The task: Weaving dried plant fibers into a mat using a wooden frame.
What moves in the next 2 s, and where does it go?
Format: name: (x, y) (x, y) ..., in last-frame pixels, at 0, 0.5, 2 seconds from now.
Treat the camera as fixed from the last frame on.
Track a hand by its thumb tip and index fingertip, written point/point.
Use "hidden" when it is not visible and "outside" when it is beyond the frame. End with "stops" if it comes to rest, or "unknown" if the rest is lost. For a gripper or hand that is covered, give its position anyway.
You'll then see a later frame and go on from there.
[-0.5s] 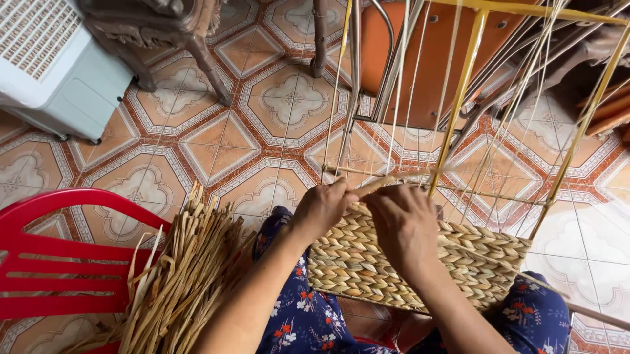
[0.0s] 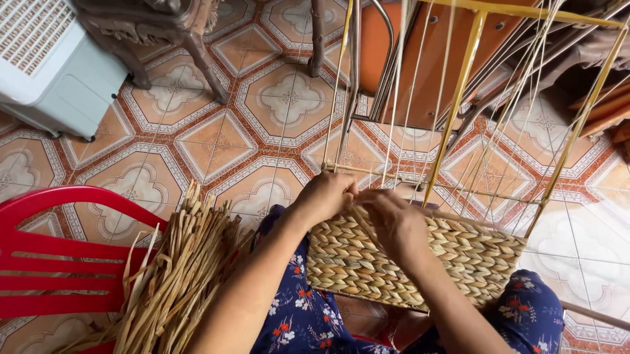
long dried plant fiber strand: (379, 187) (255, 98) hidden
tan dried plant fiber strand: (366, 226) (391, 256) (458, 246)
left hand: (346, 192)/(353, 194) (336, 185)/(338, 182) (365, 196)/(366, 196)
right hand: (365, 205)/(362, 199) (395, 218)/(405, 208) (411, 198)/(393, 198)

